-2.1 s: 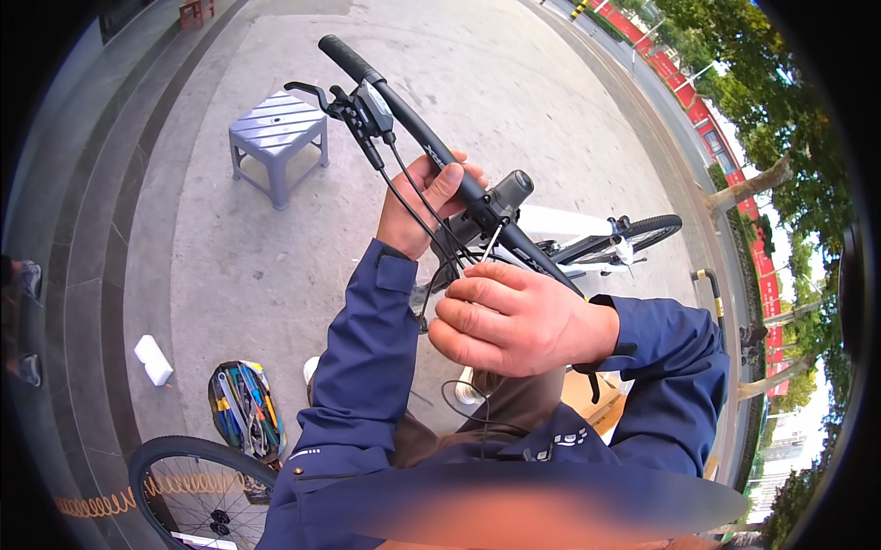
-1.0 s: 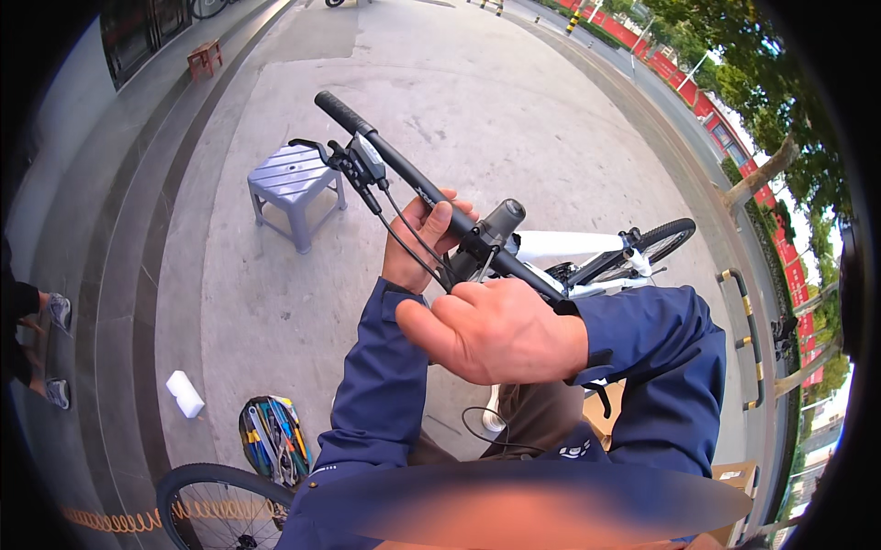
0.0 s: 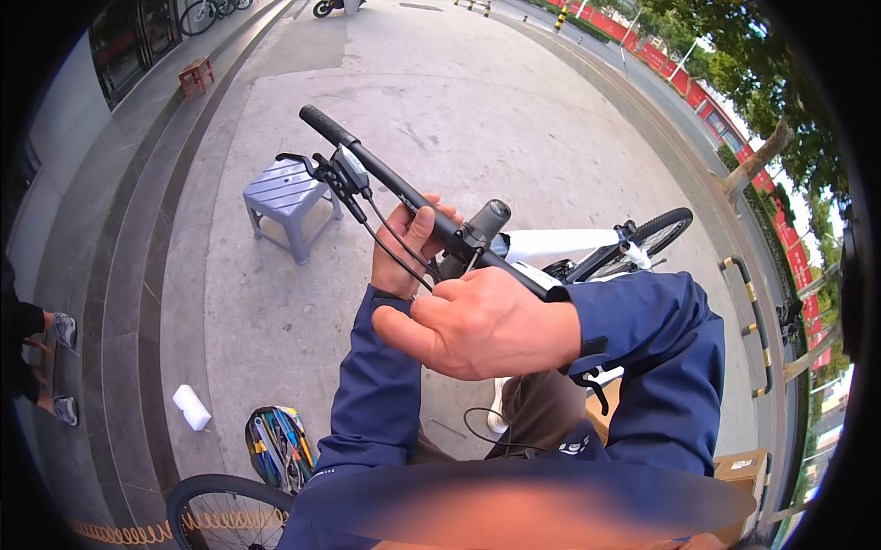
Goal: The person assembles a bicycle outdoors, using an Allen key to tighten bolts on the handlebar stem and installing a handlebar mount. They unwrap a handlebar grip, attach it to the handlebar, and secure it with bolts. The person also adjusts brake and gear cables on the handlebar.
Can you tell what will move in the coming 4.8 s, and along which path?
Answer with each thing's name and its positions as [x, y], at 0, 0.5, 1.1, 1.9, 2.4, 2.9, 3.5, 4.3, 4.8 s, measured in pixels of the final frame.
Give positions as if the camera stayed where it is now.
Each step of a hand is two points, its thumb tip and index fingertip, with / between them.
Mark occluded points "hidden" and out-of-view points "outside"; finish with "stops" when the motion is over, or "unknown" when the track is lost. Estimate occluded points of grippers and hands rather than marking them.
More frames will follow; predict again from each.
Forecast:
silver Allen key: [469, 267] [463, 271] [453, 293] [468, 274] [465, 282] [464, 278] [462, 274] [463, 274] [462, 281]
right hand: [430, 324]/[410, 316] [432, 343]/[438, 335] [435, 347]/[388, 359] [453, 335]/[408, 343] [443, 340]/[410, 332] [439, 343]/[438, 326] [439, 335]/[403, 323] [441, 350]/[432, 331] [443, 336]/[392, 330]

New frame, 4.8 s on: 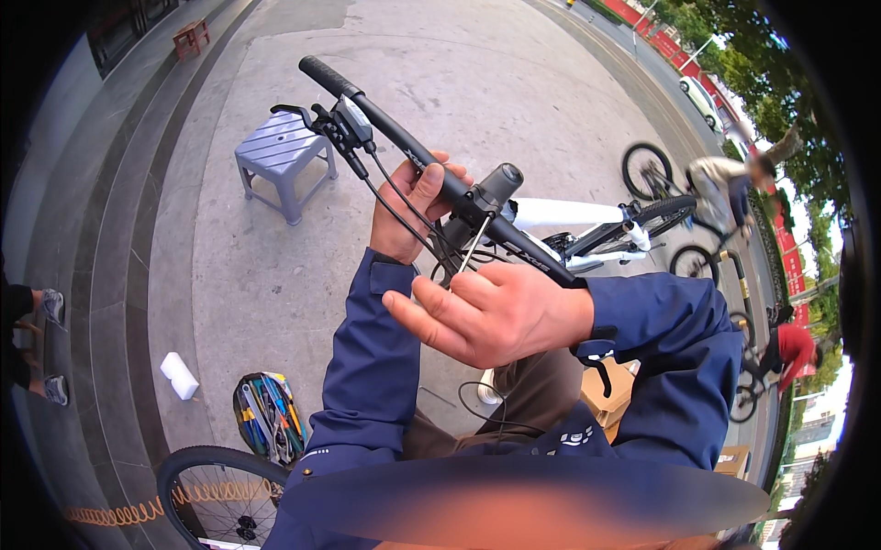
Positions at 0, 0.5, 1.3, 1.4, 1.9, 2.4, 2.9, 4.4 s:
silver Allen key: [472, 247] [477, 243] [478, 232] [479, 229] [475, 235] [471, 242] [470, 241] [481, 234]
right hand: [447, 306]/[395, 298] [452, 337]/[427, 318] [438, 307]/[424, 295] [437, 297]/[410, 286] [455, 325]/[430, 314] [446, 311]/[447, 307] [440, 302]/[395, 291] [457, 331]/[424, 310]

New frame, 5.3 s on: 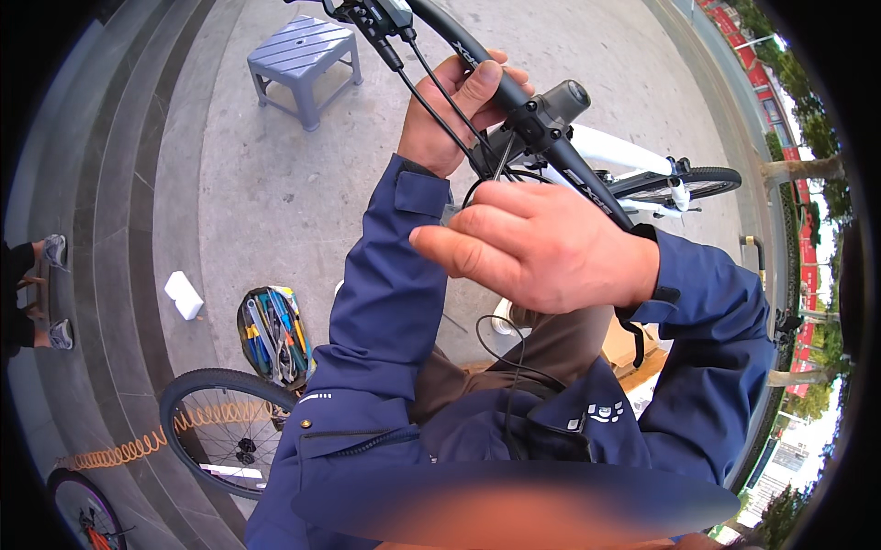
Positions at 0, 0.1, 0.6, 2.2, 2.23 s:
right hand: [478, 261]/[424, 236] [474, 258]/[421, 231] [463, 257]/[416, 230] [434, 199]/[430, 187] [436, 196]/[428, 186]

